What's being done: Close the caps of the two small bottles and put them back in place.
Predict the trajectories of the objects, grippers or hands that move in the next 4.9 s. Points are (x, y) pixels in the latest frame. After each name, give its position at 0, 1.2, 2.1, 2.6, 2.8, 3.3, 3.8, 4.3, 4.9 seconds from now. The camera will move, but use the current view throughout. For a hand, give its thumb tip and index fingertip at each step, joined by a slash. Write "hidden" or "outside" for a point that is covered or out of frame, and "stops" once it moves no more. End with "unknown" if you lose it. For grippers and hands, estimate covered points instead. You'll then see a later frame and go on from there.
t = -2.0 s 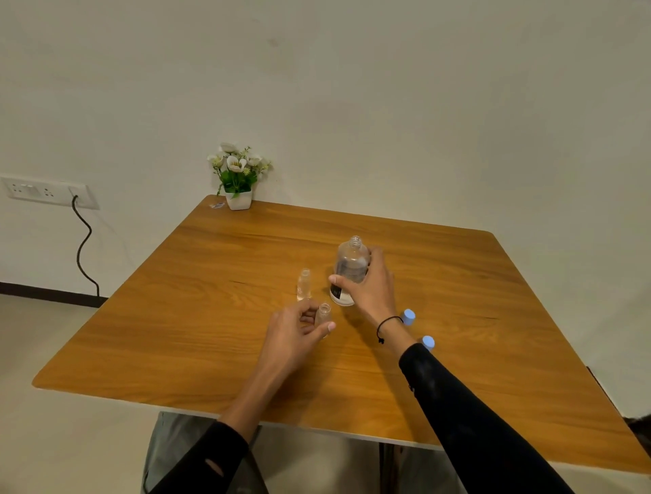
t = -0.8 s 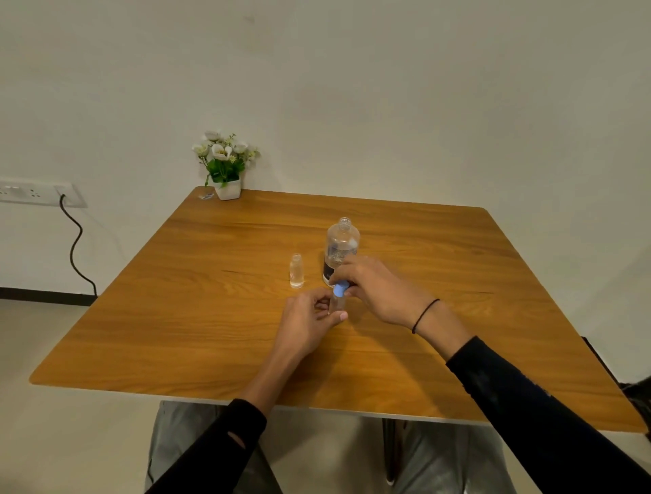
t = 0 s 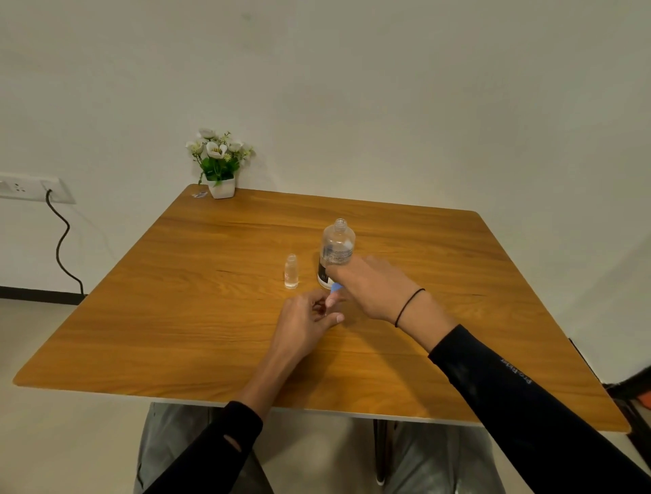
small clear bottle: (334, 303) (384, 297) (385, 288) hidden hidden hidden hidden (382, 299) (441, 272)
small clear bottle: (291, 272) (291, 272) (293, 268) (309, 283) (312, 291) (314, 298) (319, 298) (350, 298) (412, 266)
light blue cap: (336, 287) (388, 282) (390, 278) (390, 278) (390, 278) (390, 278) (390, 278) (388, 282) (448, 256)
light blue cap: hidden (421, 318) (297, 254) (310, 268) (312, 277) (315, 280) (319, 283) (353, 282) (417, 252)
left hand: (340, 316)/(336, 309) (393, 312)/(384, 288) (300, 273)/(292, 260) (314, 294)/(310, 291) (321, 297)/(317, 286) (320, 302)/(317, 296) (325, 302)/(323, 296) (349, 305)/(349, 287) (415, 272)/(412, 259)
right hand: (330, 293)/(337, 283) (416, 325)/(414, 319) (298, 263)/(291, 248) (304, 277)/(322, 268) (317, 280)/(311, 269) (304, 285)/(322, 271) (315, 284)/(331, 278) (382, 307)/(393, 276) (433, 275)/(442, 267)

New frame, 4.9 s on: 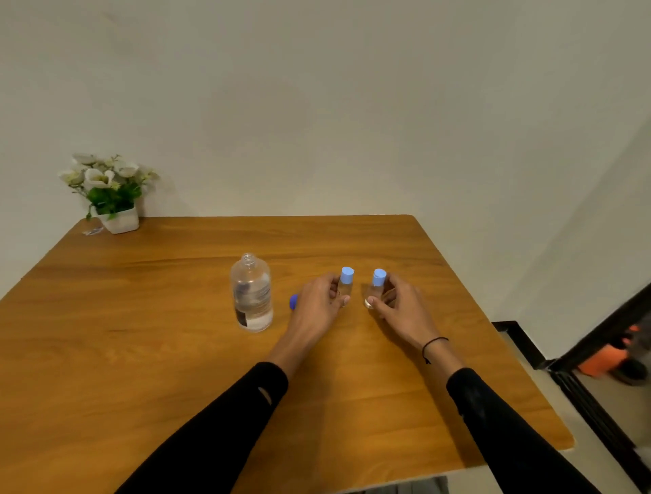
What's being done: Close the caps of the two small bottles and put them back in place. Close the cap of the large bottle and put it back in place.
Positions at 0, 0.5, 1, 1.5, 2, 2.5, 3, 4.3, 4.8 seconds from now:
small clear bottle: (374, 294) (388, 219) (381, 207) stops
small clear bottle: (344, 291) (365, 216) (366, 208) stops
light blue cap: (379, 276) (390, 207) (384, 196) stops
light blue cap: (347, 275) (368, 204) (368, 195) stops
dark blue cap: (294, 301) (294, 301) (294, 301) (294, 301) (294, 301) (299, 306) (251, 252) (243, 257) (246, 257)
left hand: (348, 297)/(344, 282) (371, 219)/(364, 215) (373, 216)/(355, 211) (372, 242)/(368, 238) (301, 309)/(297, 308) (258, 299)/(215, 279) (273, 283)/(248, 253) (274, 290)/(244, 256) (273, 291)/(247, 259)
right hand: (367, 298)/(375, 288) (382, 222)/(389, 221) (377, 215)/(384, 216) (374, 248)/(369, 240) (306, 309)/(304, 285) (296, 306)/(292, 303) (254, 259)/(240, 253) (238, 260)/(243, 245) (249, 261)/(243, 247)

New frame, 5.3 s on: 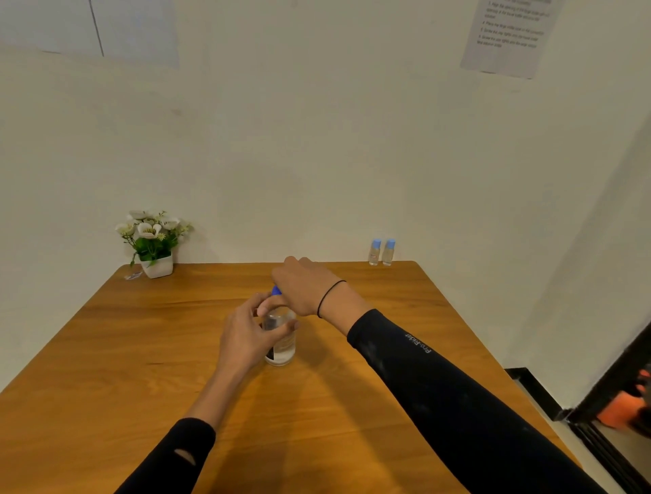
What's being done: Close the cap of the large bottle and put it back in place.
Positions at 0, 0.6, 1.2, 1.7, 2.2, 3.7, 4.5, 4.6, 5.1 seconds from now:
right hand: (268, 295)/(282, 285) (276, 292)/(285, 285) (270, 292)/(285, 284) (277, 295)/(273, 283) (266, 292)/(279, 281) (272, 292)/(287, 282) (264, 301)/(280, 275) (277, 302)/(268, 283) (286, 298)/(277, 291)

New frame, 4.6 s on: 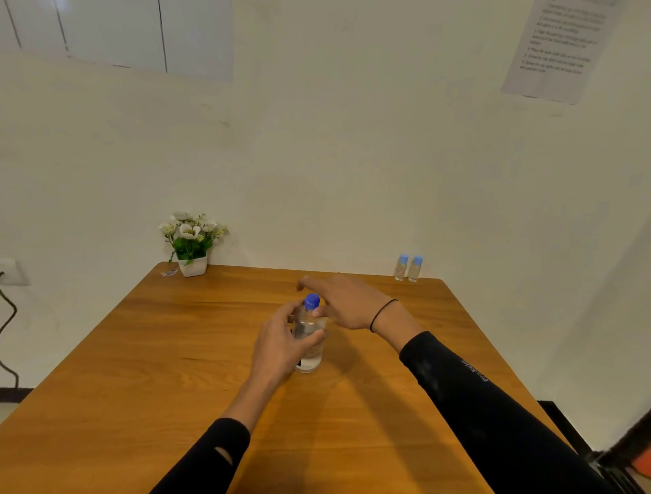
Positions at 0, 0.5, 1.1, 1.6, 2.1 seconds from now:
large clear bottle with dark label: (309, 337) (309, 338) (299, 331) (231, 275) (235, 248)
dark blue cap: (312, 301) (312, 302) (303, 297) (231, 248) (235, 225)
left hand: (327, 331)/(303, 299) (328, 332)/(303, 299) (310, 349)/(291, 320) (233, 294)/(231, 275) (235, 269)/(232, 261)
right hand: (309, 309)/(301, 290) (318, 306)/(310, 298) (291, 341)/(303, 311) (219, 281)/(237, 269) (224, 256)/(246, 245)

